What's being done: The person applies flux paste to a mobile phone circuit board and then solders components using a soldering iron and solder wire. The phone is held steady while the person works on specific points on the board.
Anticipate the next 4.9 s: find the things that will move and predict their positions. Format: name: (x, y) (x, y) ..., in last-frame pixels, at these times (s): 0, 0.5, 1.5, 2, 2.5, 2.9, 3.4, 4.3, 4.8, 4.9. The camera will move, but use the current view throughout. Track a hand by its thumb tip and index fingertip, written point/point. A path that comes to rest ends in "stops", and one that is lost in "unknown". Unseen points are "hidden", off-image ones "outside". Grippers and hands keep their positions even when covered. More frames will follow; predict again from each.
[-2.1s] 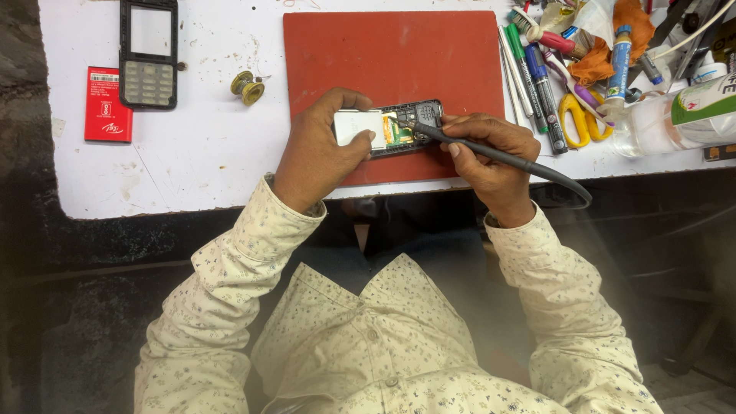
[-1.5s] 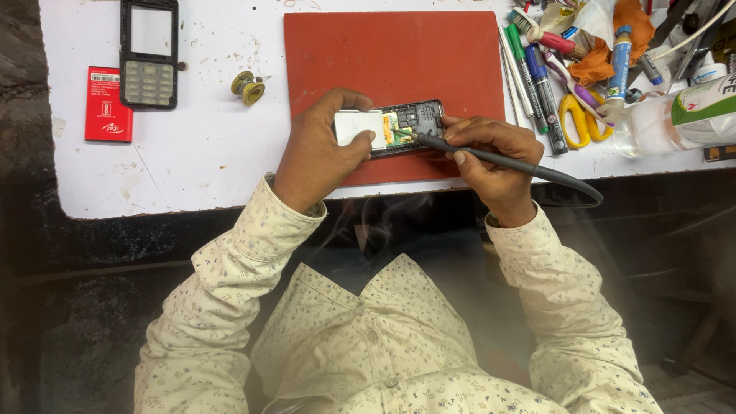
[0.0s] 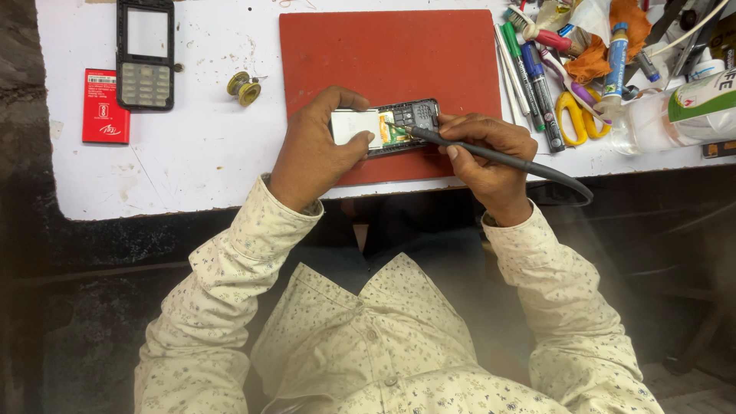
left hand: (369, 136)/(366, 112) (373, 135)/(365, 108) (371, 136)/(365, 113) (371, 137)/(366, 114) (370, 138)/(366, 113) (370, 136)/(366, 111) (370, 136)/(366, 112) (374, 121)/(363, 100) (363, 124)/(361, 111) (364, 128)/(363, 114)

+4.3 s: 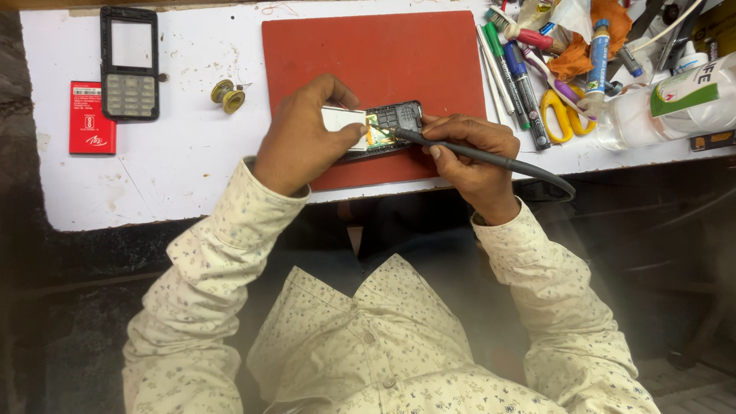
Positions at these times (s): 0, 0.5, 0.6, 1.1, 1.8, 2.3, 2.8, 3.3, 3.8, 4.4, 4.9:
left hand: (361, 125)/(350, 103) (351, 127)/(350, 114) (353, 131)/(352, 117) stops

